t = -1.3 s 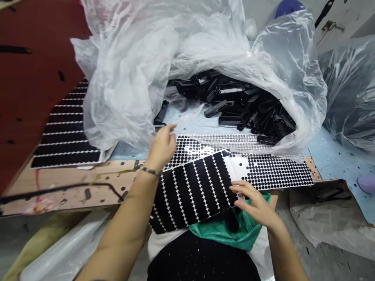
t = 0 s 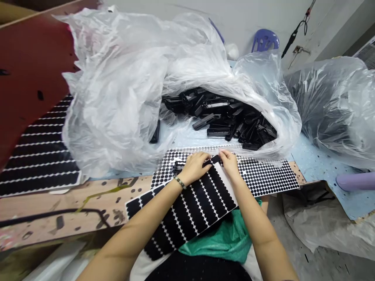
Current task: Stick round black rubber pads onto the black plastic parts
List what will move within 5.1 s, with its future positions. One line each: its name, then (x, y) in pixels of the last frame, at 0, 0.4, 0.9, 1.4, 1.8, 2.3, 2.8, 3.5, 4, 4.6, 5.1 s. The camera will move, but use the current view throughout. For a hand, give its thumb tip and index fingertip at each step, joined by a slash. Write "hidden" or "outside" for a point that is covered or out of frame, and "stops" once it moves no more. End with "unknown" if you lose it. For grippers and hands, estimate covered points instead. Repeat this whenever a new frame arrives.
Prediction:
sheet of oblong black pads: (183, 205) (180, 203) (181, 199) (181, 197) (170, 198) stops
black plastic part: (180, 166) (180, 166) (180, 166) (184, 168) (188, 166) (198, 176) (196, 184) (195, 185) (200, 184) (202, 187) (205, 182)
left hand: (210, 164)/(211, 161) (208, 163)/(207, 159) (205, 159)/(209, 151) (183, 166)/(184, 149) (188, 163)/(182, 145) (196, 177)/(193, 161) (197, 181)/(189, 165) (198, 183)/(187, 166) (197, 185)/(183, 171) (196, 185)/(190, 175) (198, 182)/(193, 173)
right hand: (217, 151)/(217, 156) (230, 142)/(225, 149) (215, 159)/(216, 161) (221, 161)/(221, 162) (217, 167)/(220, 166) (206, 189)/(207, 158) (221, 176)/(223, 179) (216, 177)/(219, 182) (208, 182)/(227, 160) (236, 166)/(228, 169) (236, 167)/(237, 168)

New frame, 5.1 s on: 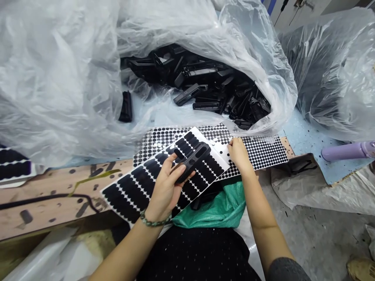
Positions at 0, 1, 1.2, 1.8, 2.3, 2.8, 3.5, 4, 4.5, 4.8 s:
sheet of oblong black pads: (157, 178) (157, 178) (157, 178) (157, 178) (157, 178) (157, 178) (157, 178) (157, 178) (158, 174) (150, 173)
black plastic part: (206, 105) (206, 105) (206, 105) (206, 105) (204, 101) (196, 156) (201, 156) (205, 164) (181, 156) (198, 159)
left hand: (185, 162)/(180, 153) (192, 166)/(176, 152) (190, 165)/(182, 149) (178, 146)/(201, 147) (214, 100)/(214, 100) (201, 150)/(204, 146) (208, 162)/(207, 157) (212, 168)/(208, 163) (188, 151)/(185, 149) (196, 158)/(198, 150)
right hand: (228, 145)/(229, 146) (196, 161)/(204, 159) (208, 159)/(213, 147) (213, 163)/(208, 163) (229, 165)/(224, 164) (212, 149)/(214, 152) (208, 154)/(208, 155) (219, 150)/(213, 147) (227, 156)/(226, 156) (217, 155)/(219, 155)

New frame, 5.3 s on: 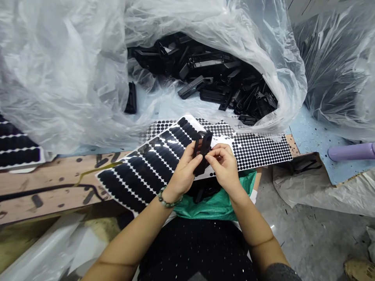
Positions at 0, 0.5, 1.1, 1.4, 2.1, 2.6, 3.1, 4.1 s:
sheet of oblong black pads: (151, 166) (151, 166) (151, 166) (151, 166) (151, 166) (146, 172) (107, 180) (130, 159)
clear plastic bag of black parts: (155, 55) (155, 55) (156, 37) (155, 28) (149, 39) stops
black plastic part: (202, 152) (218, 177) hidden hidden hidden hidden hidden hidden
black plastic part: hidden hidden hidden (157, 65) (164, 88) (160, 111) (118, 120) (184, 142)
left hand: (202, 154)/(203, 140) (195, 147)/(198, 141) (170, 105)/(171, 103) (175, 82)/(177, 81) (176, 96)/(170, 91) (170, 121)/(167, 113) (124, 137)/(127, 123) (186, 139)/(188, 137)
right hand: (205, 156)/(207, 158) (219, 162)/(215, 155) (210, 110)/(213, 105) (203, 101)/(211, 97) (208, 107)/(209, 100) (191, 144)/(188, 133) (174, 149)/(176, 130) (201, 152)/(203, 156)

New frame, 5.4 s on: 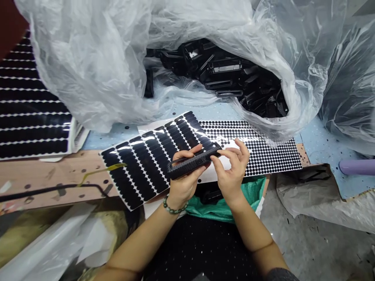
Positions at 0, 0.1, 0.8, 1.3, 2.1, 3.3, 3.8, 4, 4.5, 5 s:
clear plastic bag of black parts: (176, 51) (176, 51) (176, 51) (176, 51) (176, 51) (177, 33) (168, 19) (176, 44) (169, 49) (169, 49)
black plastic part: (193, 162) (193, 161) (197, 164) (201, 149) (206, 151) hidden hidden hidden hidden hidden
left hand: (206, 166)/(191, 156) (206, 165)/(190, 156) (198, 170)/(197, 160) (204, 159)/(200, 151) (208, 162)/(205, 149) unknown
right hand: (212, 156)/(217, 151) (210, 156)/(222, 141) (228, 147)/(226, 146) (219, 148)/(222, 148) (210, 154)/(214, 155) (308, 87)/(302, 94) (268, 36)/(265, 45) unknown

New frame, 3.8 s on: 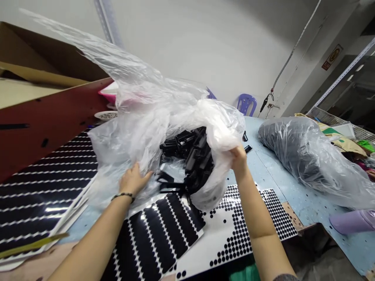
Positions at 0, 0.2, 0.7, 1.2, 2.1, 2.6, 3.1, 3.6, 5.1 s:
clear plastic bag of black parts: (173, 137) (175, 140) (172, 158) stops
black plastic part: hidden hidden hidden (201, 187) (189, 218) (196, 221) (197, 225) (215, 201) (192, 236)
left hand: (152, 169)/(138, 164) (151, 171)/(138, 165) (178, 180)/(184, 171) (201, 192)/(203, 182) (192, 199)/(194, 207) (197, 203)/(202, 201) (199, 217)/(203, 200) unknown

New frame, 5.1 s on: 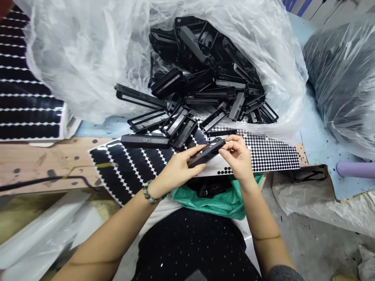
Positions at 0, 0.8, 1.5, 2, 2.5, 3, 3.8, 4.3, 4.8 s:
black plastic part: (206, 153) (210, 158) (209, 153) (209, 159) (219, 162) hidden hidden hidden hidden
black plastic part: (221, 133) (221, 133) (221, 133) (221, 133) (221, 133) (221, 113) (210, 142) (209, 143) (200, 143)
left hand: (207, 163)/(207, 146) (212, 169)/(212, 154) (214, 157)/(210, 157) (218, 159)/(214, 157) (222, 163)/(224, 160) (215, 119)/(215, 121) (210, 143)/(209, 141) (207, 147)/(208, 142) (202, 141)/(201, 139)
right hand: (217, 148)/(220, 152) (219, 155)/(220, 142) (219, 157)/(220, 154) (227, 151)/(233, 140) (225, 158)/(224, 151) (238, 144)/(235, 144) (218, 144)/(220, 145) (210, 145)/(216, 146) (212, 148)/(214, 151)

